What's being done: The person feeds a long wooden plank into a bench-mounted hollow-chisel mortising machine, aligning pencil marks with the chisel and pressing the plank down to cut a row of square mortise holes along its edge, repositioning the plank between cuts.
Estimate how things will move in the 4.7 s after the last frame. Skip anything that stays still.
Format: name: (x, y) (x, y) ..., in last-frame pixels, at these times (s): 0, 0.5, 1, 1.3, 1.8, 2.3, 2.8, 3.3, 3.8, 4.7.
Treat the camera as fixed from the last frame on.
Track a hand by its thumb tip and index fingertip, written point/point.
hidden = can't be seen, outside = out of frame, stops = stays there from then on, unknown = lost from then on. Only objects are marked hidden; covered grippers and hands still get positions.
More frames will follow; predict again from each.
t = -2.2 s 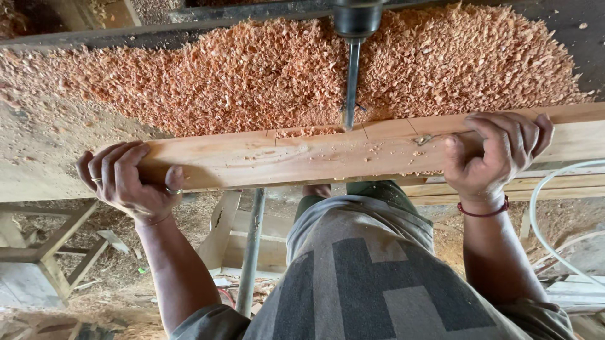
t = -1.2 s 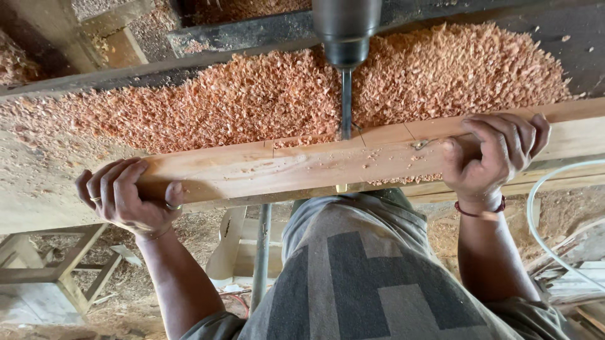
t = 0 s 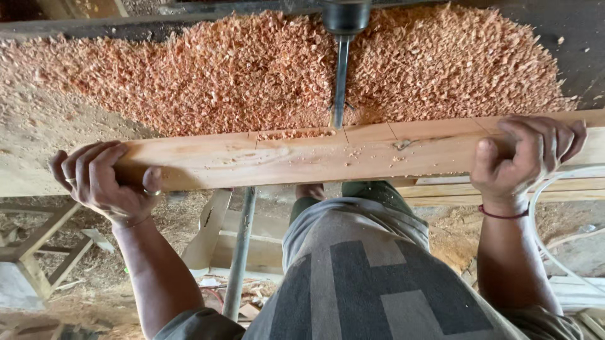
long wooden plank: (354, 154) (353, 153) (351, 153) (351, 152) (351, 151) (352, 147) (354, 133) (351, 156) (353, 153) (355, 150)
left hand: (152, 173)/(123, 153) (146, 169)/(116, 151) (145, 171)/(116, 152) (145, 172)/(116, 151) (144, 166)/(113, 147) (138, 160)/(108, 139) (125, 144)/(95, 121) (150, 173)/(122, 156) stops
right hand: (485, 137)/(501, 130) (483, 137)/(500, 132) (480, 138)/(500, 130) (482, 137)/(501, 129) (485, 137)/(504, 126) (486, 132)/(505, 122) (490, 122)/(508, 114) (482, 140)/(500, 131) (487, 138)/(507, 125) (493, 133)/(514, 120)

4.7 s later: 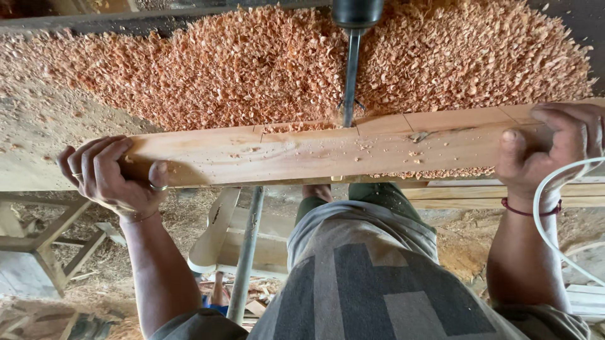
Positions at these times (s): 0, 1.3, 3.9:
long wooden plank: (365, 148) (366, 138) (365, 103)
left hand: (161, 167)/(129, 148) (146, 150)/(118, 133) (85, 74)/(62, 74)
right hand: (513, 132)/(536, 119) (509, 123)/(530, 108) outside

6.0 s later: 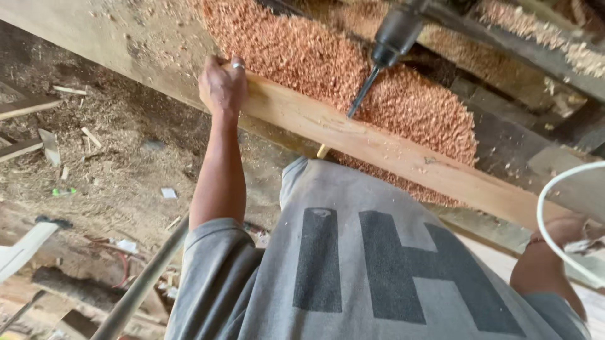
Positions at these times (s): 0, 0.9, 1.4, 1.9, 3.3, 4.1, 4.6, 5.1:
long wooden plank: (392, 153) (344, 126) (389, 150) (386, 149) (373, 147) (394, 156) (387, 154) (372, 144)
left hand: (237, 57)/(226, 65) (212, 26)/(201, 29) (208, 30)/(201, 43) (201, 26)/(195, 41) (180, 25)/(170, 37) (222, 42)/(213, 52) (208, 32)/(206, 48) outside/(167, 18)

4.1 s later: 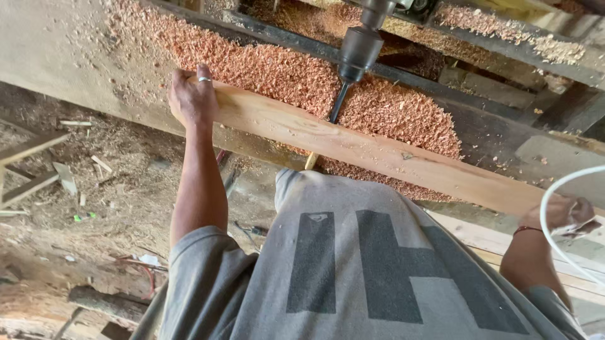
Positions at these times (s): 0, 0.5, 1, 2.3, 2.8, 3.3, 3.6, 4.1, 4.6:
long wooden plank: (383, 157) (375, 156) (359, 149) (381, 164) (380, 164) (382, 161) (363, 154) (359, 152) (385, 161)
left hand: (201, 67)/(195, 78) (186, 60)/(187, 75) (150, 34)/(146, 52) (208, 71)/(199, 83) (210, 77)/(202, 88) (204, 71)/(202, 86) (164, 55)/(165, 78) (155, 38)/(150, 58) (205, 62)/(202, 81)
right hand: (591, 192)/(596, 193) (569, 188)/(579, 191) (557, 192)/(564, 194) unknown

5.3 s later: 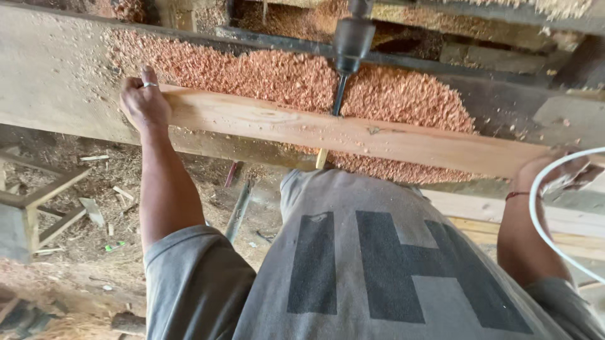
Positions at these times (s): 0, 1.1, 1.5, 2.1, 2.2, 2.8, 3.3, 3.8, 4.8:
long wooden plank: (361, 137) (329, 152) (328, 149) (329, 148) (330, 148) (330, 145) (330, 146) (331, 140) (324, 156)
left hand: (145, 64)/(149, 87) (105, 85)/(115, 109) (105, 81)/(114, 103) (100, 78)/(106, 99) (100, 78)/(104, 98) (99, 74)/(100, 92) (99, 77)/(104, 98) (95, 63)/(97, 81) (105, 92)/(115, 110)
right hand: (584, 148)/(594, 148) (525, 156)/(514, 151) (530, 154)/(517, 154) (530, 155)/(517, 151) (528, 155)/(515, 149) (530, 151)/(515, 151) (532, 149)/(520, 143) (535, 148)/(524, 138) (523, 159)/(520, 151)

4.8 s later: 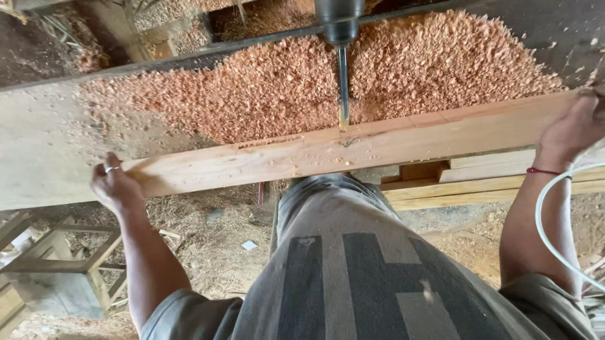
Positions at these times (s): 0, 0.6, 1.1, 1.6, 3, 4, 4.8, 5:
long wooden plank: (342, 149) (342, 152) (341, 146) (341, 144) (340, 130) (335, 147) (332, 142) (332, 138)
left hand: (103, 148)/(118, 163) (217, 171)/(201, 158) (224, 159)/(210, 147) (224, 160)/(209, 146) (215, 140)/(199, 128) (218, 162)/(203, 150) (214, 155)/(196, 142) (212, 150)/(193, 136)
right hand: (602, 80)/(595, 72) (503, 129)/(507, 121) (491, 118)/(496, 114) (488, 113)/(494, 109) (498, 103)/(499, 106) (480, 117)/(488, 116) (480, 112)/(490, 110) (481, 107)/(490, 108)

